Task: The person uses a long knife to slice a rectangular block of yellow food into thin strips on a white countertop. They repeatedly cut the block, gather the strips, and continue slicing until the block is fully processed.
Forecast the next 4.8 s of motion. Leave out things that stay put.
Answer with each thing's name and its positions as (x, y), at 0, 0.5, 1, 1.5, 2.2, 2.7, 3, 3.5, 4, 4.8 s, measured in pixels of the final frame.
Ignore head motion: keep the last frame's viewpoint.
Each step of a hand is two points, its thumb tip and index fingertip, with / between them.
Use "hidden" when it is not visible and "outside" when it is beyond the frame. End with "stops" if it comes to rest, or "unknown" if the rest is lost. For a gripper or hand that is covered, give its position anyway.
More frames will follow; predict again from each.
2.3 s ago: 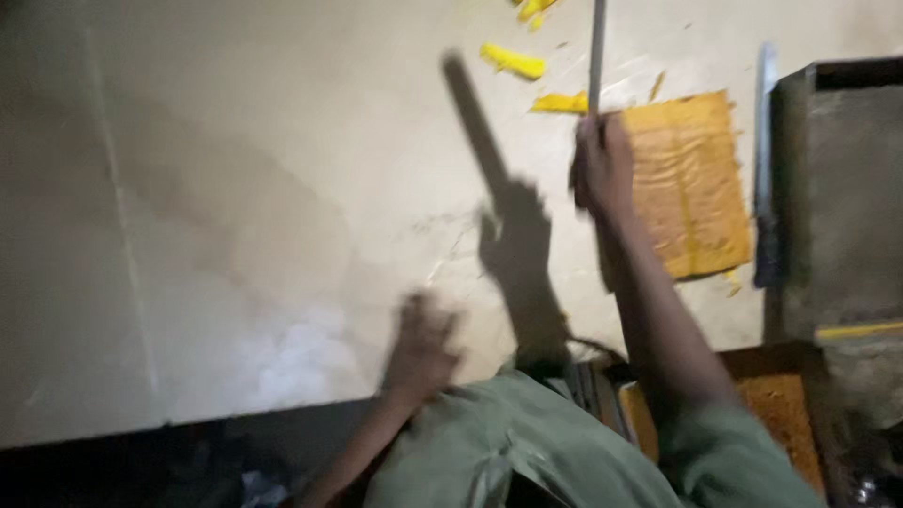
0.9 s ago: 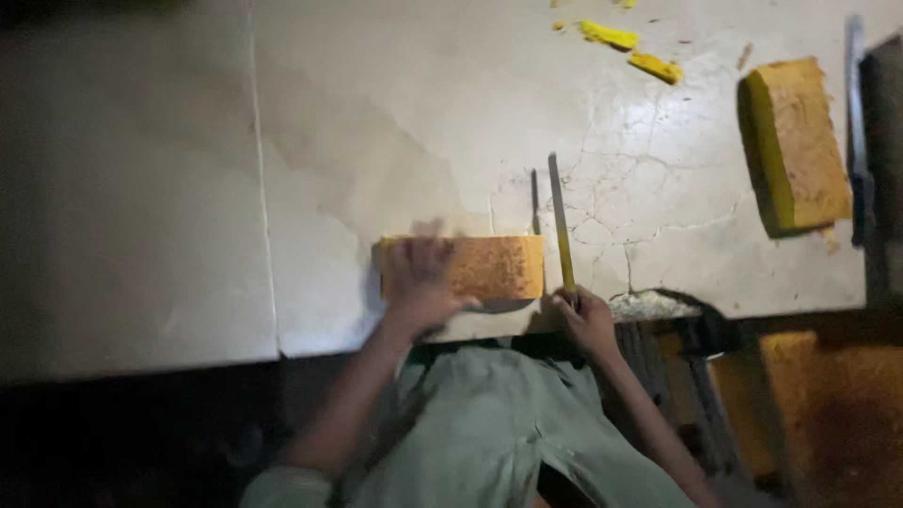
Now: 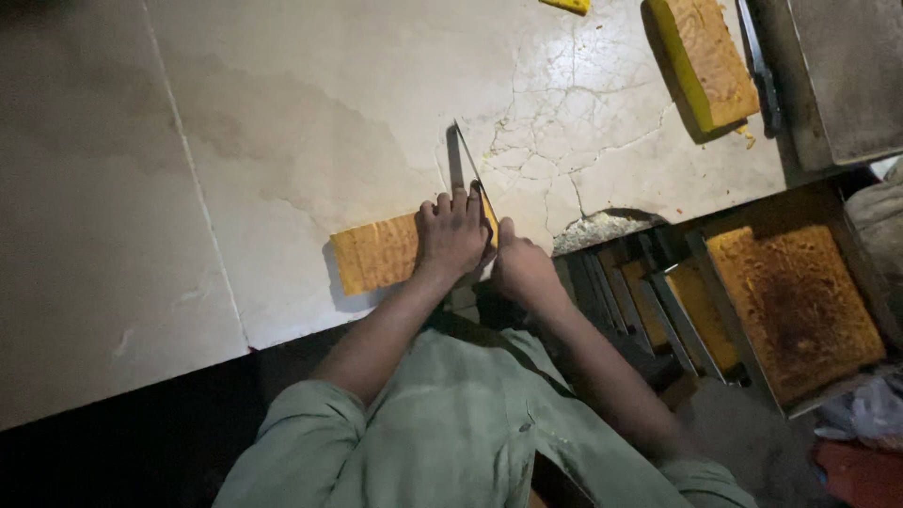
long knife with black handle: (478, 186) (498, 242) (540, 249) (519, 211) (398, 114) (398, 158) (403, 171) (429, 190) (443, 291) (454, 141)
yellow cake block with dark browned top: (412, 248) (420, 243) (375, 237) (359, 181) (383, 195) (362, 159) (355, 129) (350, 161) (298, 116) (400, 212)
thin yellow cake end slice: hidden (500, 212) (436, 26) hidden hidden hidden hidden hidden hidden hidden
left hand: (486, 225)/(472, 186) (491, 215)/(474, 171) (448, 189)/(445, 163) (346, 106)/(319, 78) (419, 270)/(396, 222) (399, 226)/(377, 178) (384, 194)/(360, 147) (398, 232)/(404, 204) (284, 109)/(245, 74) (353, 216)/(321, 184)
right hand: (499, 254)/(508, 231) (525, 310)/(528, 277) (533, 315)/(550, 293) (542, 283)/(555, 267) (404, 199)/(421, 167) (408, 215)/(418, 188) (422, 240)/(430, 221) (450, 259)/(454, 234) (513, 295)/(498, 273) (489, 216)/(497, 203)

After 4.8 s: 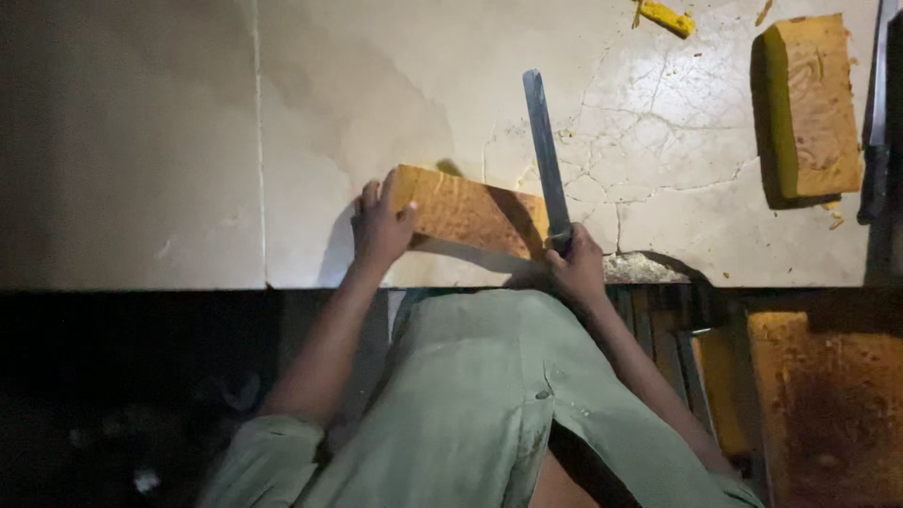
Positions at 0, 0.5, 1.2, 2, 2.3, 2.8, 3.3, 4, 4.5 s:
long knife with black handle: (546, 162) (611, 165) (584, 248) (539, 224) (539, 283) (524, 201) (543, 222) (534, 209) (541, 237)
yellow cake block with dark browned top: (468, 214) (493, 222) (474, 245) (456, 252) (452, 253) (445, 245) (461, 244) (462, 251) (471, 250)
left hand: (423, 205)/(404, 165) (417, 200)/(413, 191) (486, 281)/(504, 207) (525, 250)/(522, 213) (521, 253)/(519, 213) (517, 245)/(511, 201) stops
right hand: (554, 247)/(567, 237) (578, 239)/(579, 228) (587, 317)/(599, 294) (546, 301)/(559, 275) (546, 350)/(556, 314) (529, 291)/(543, 266) (542, 316)/(555, 286) (527, 310)/(551, 277) (545, 316)/(553, 283)

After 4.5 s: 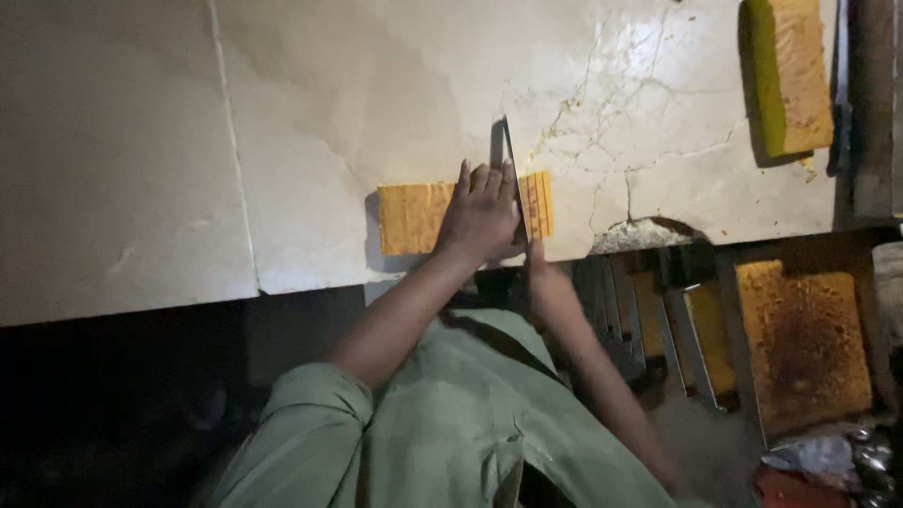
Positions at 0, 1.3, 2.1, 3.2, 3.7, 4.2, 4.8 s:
long knife with black handle: (518, 190) (510, 150) (510, 193) (498, 146) (512, 175) (507, 207) (507, 209)
yellow cake block with dark browned top: (464, 214) (474, 201) (480, 198) (488, 198) (499, 199) (502, 190) (508, 190)
left hand: (512, 204)/(501, 160) (506, 189)/(499, 145) (501, 189)/(491, 145) stops
right hand: (525, 270)/(532, 237) (500, 256)/(522, 209) (505, 285)/(528, 234) (491, 254)/(510, 208) (505, 269)/(524, 228) (509, 292)/(528, 247) (515, 282)/(526, 263)

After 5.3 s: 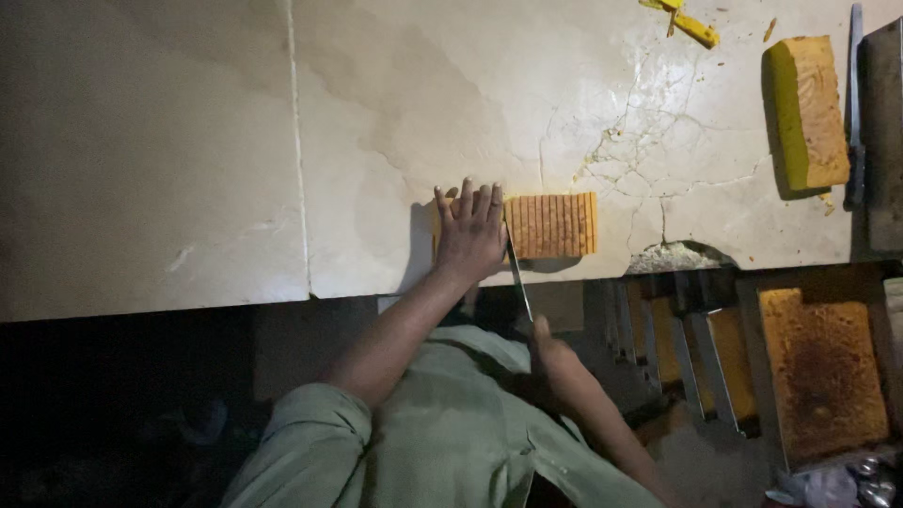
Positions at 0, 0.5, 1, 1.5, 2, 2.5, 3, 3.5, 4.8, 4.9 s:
long knife with black handle: (519, 275) (505, 198) (490, 212) (490, 240) (502, 273) (495, 229) (477, 177) (485, 218) (490, 209) (480, 185)
yellow cake block with dark browned top: (514, 227) (518, 219) (503, 239) (510, 232) (516, 228) (520, 230) (513, 229) (522, 230) (543, 226) (533, 229)
left hand: (501, 225)/(492, 182) (495, 217)/(491, 174) (484, 231)/(476, 188) (484, 231)/(477, 187) (487, 231)/(479, 186) (482, 227)/(478, 187) stops
right hand: (525, 316)/(521, 321) (491, 283)/(501, 242) (485, 296)/(501, 257) (487, 319)/(503, 279) (519, 325)/(514, 345) (489, 320)/(504, 286) (472, 274)/(493, 237) (479, 305)/(499, 260) (486, 305)/(504, 265) (477, 277)/(492, 243)

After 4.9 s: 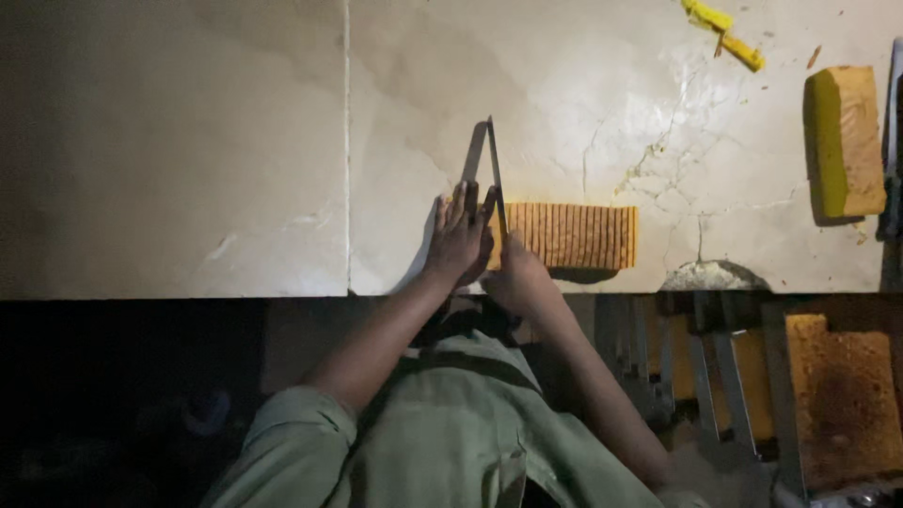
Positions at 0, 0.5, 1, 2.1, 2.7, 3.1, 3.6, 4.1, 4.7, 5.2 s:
long knife with black handle: (499, 186) (511, 229) (507, 268) (483, 265) (574, 197) (659, 224) (722, 152) stops
yellow cake block with dark browned top: (547, 236) (565, 231) (559, 222) (553, 225) (570, 219) (556, 259) (594, 292) (525, 236) outside outside
left hand: (496, 227)/(498, 184) (501, 222)/(498, 176) (491, 219)/(492, 174) (473, 224)/(475, 179) (488, 231)/(489, 186) (433, 128)/(399, 103) (550, 280)/(528, 237) (476, 278)/(453, 247) outside outside
right hand: (489, 276)/(506, 244) (498, 311)/(524, 271) (494, 341)/(505, 318) (471, 327)/(486, 312) (548, 286)/(571, 267) (660, 297)/(682, 283) (701, 260)/(716, 229) (591, 249)/(600, 217) (161, 228)/(98, 181) (57, 127)/outside

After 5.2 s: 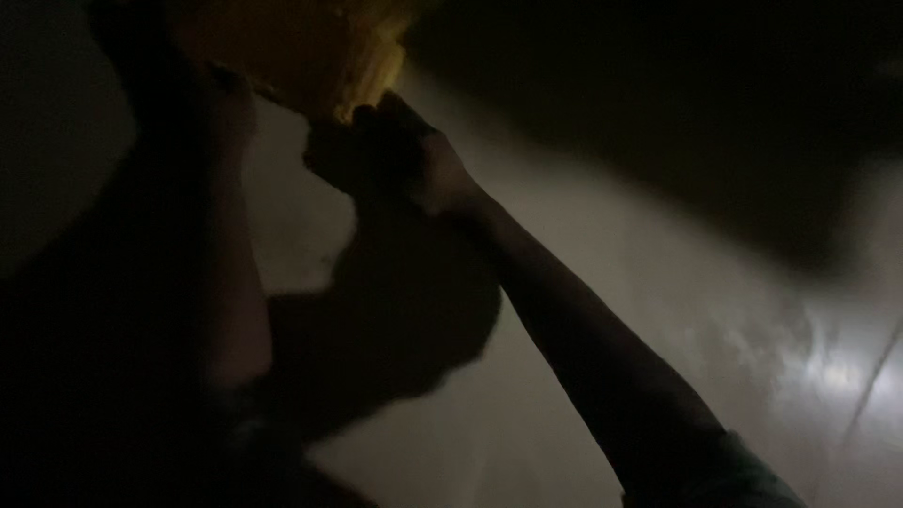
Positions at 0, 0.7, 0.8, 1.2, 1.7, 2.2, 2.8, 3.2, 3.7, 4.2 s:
long knife with black handle: outside outside outside outside (766, 483) (782, 395) (760, 406) (792, 366) (762, 506) outside
yellow cake block with dark browned top: (296, 49) (418, 99) (418, 99) hidden hidden hidden hidden hidden hidden hidden
left hand: (281, 183)/(252, 152) (359, 248)/(329, 217) (376, 277)/(343, 243) (566, 415)/(544, 376) outside/(816, 461) (779, 477)/(774, 443) (754, 476)/(742, 445) (741, 467)/(733, 433) (733, 460)/(736, 419) (752, 466)/(748, 436)
right hand: (444, 203)/(435, 160) (715, 411)/(710, 382) (759, 429)/(770, 408) outside outside (892, 447)/(883, 426) (847, 447)/(838, 433) (854, 440)/(851, 432) outside outside

